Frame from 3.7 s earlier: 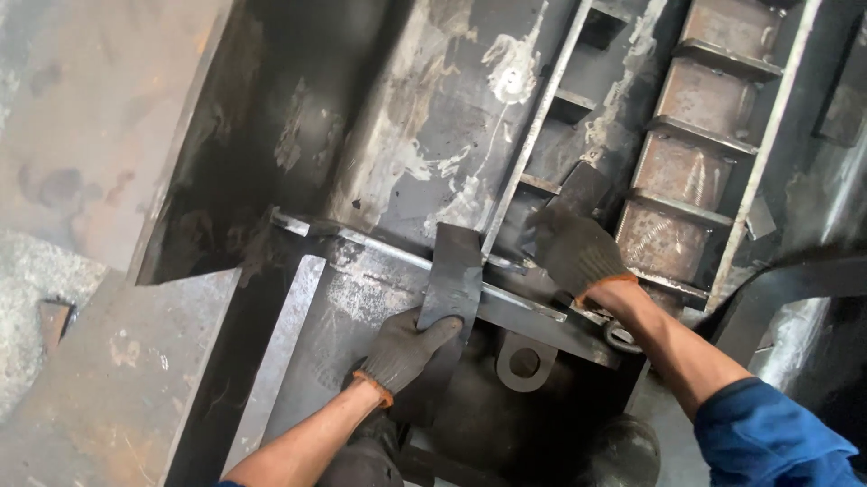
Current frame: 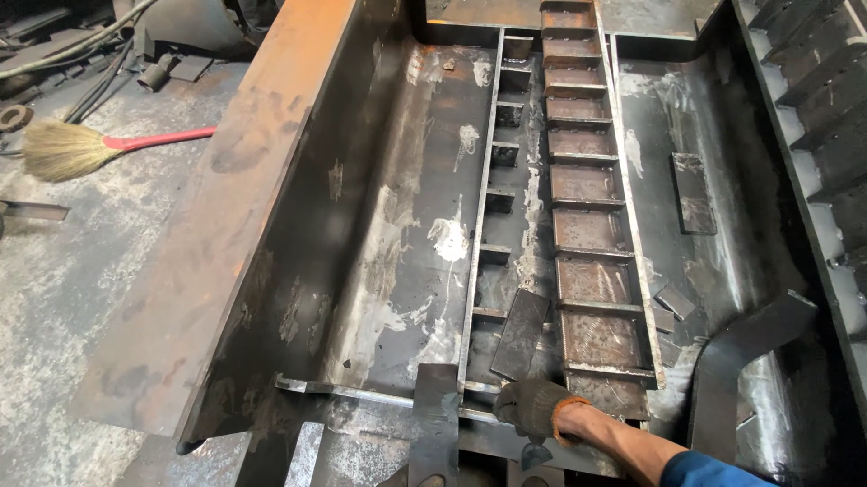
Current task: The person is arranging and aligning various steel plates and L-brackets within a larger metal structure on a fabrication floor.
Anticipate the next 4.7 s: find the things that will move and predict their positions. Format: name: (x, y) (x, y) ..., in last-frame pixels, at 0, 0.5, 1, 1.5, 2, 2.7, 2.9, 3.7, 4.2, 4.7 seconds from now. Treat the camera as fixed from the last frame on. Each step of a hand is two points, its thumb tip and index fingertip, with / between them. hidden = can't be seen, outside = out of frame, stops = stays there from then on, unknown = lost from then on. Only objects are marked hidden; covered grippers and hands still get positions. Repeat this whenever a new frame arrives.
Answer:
long dark bent steel plate: hidden hidden (434, 443) (433, 447) (408, 439) outside outside outside outside outside
right hand: (499, 415)/(501, 418) (501, 417)/(500, 419) (503, 424)/(500, 424) outside/(468, 477) outside/(454, 480) (484, 430)/(488, 419) (479, 430)/(482, 420) (489, 420)/(491, 406) (505, 423)/(501, 400) (521, 431)/(521, 419)

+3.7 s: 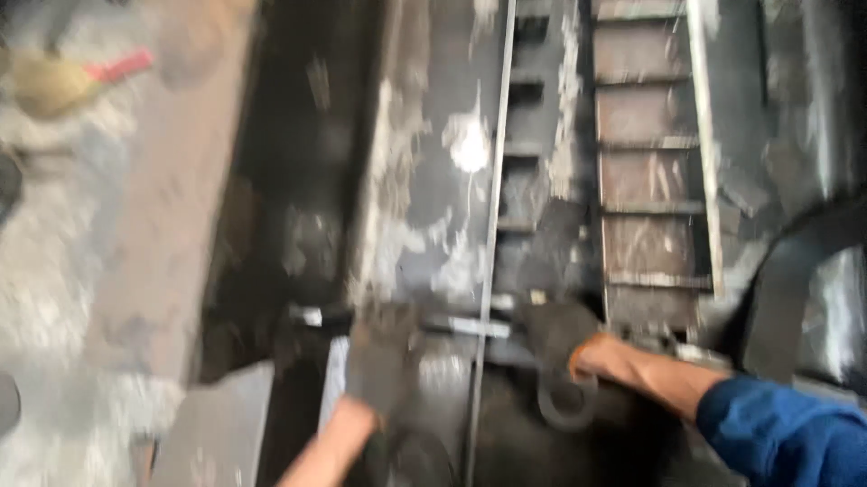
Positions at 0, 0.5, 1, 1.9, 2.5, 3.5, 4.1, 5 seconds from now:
left hand: (422, 342)/(415, 300) (415, 316)/(404, 305) (401, 318)/(401, 317) (395, 317)/(396, 312) (412, 319)/(404, 310) (433, 314)/(424, 303) (443, 312)/(427, 300) (480, 310)/(476, 290)
right hand: (516, 335)/(519, 320) (534, 337)/(530, 312) (552, 341)/(552, 328) (535, 322)/(555, 326) (536, 323)/(576, 327) (571, 330)/(573, 293) (697, 336)/(719, 287) (606, 321)/(590, 296)

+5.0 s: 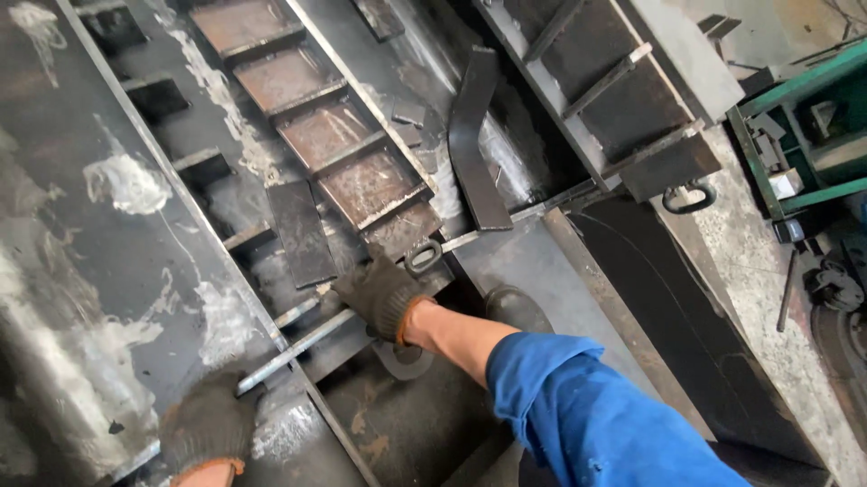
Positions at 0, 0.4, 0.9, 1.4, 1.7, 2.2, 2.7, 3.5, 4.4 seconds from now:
left hand: (259, 387)/(243, 372) (263, 385)/(246, 371) (259, 385)/(243, 373) (236, 385)/(236, 381) (247, 381)/(233, 384) (234, 383)/(239, 380) (250, 384)/(239, 380) (250, 388)/(237, 378) (242, 392)/(231, 384)
right hand: (364, 301)/(341, 292) (353, 283)/(358, 268) (363, 293)/(367, 284) (350, 290)/(354, 291) (348, 302)/(341, 300) (345, 309)/(344, 303) (363, 302)/(363, 298) (335, 305)/(358, 265) (324, 306)/(363, 283)

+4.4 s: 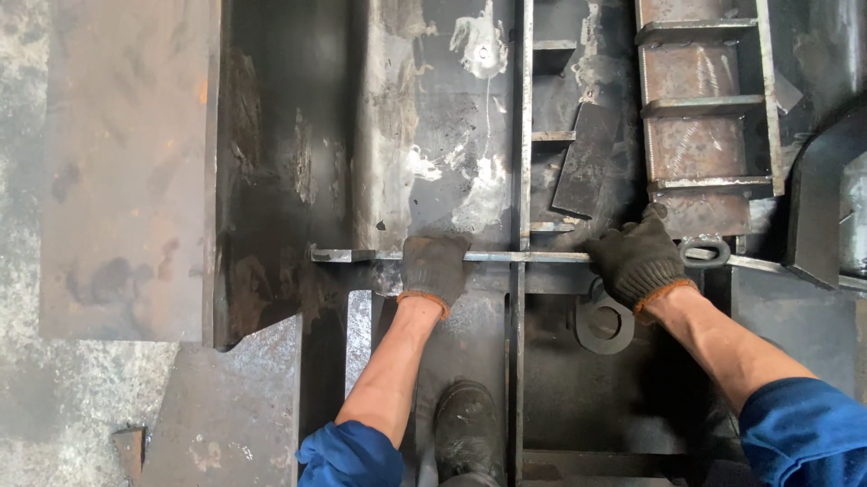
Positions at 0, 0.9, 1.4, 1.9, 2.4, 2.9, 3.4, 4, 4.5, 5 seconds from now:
right hand: (585, 236)/(626, 239) (591, 256)/(598, 246) (603, 264)/(596, 256) (587, 230)/(635, 212) (592, 231)/(597, 181) (600, 243)/(612, 189) (618, 231)/(630, 218) (619, 224)/(628, 202) (614, 237)/(641, 208) (617, 240)/(622, 224)

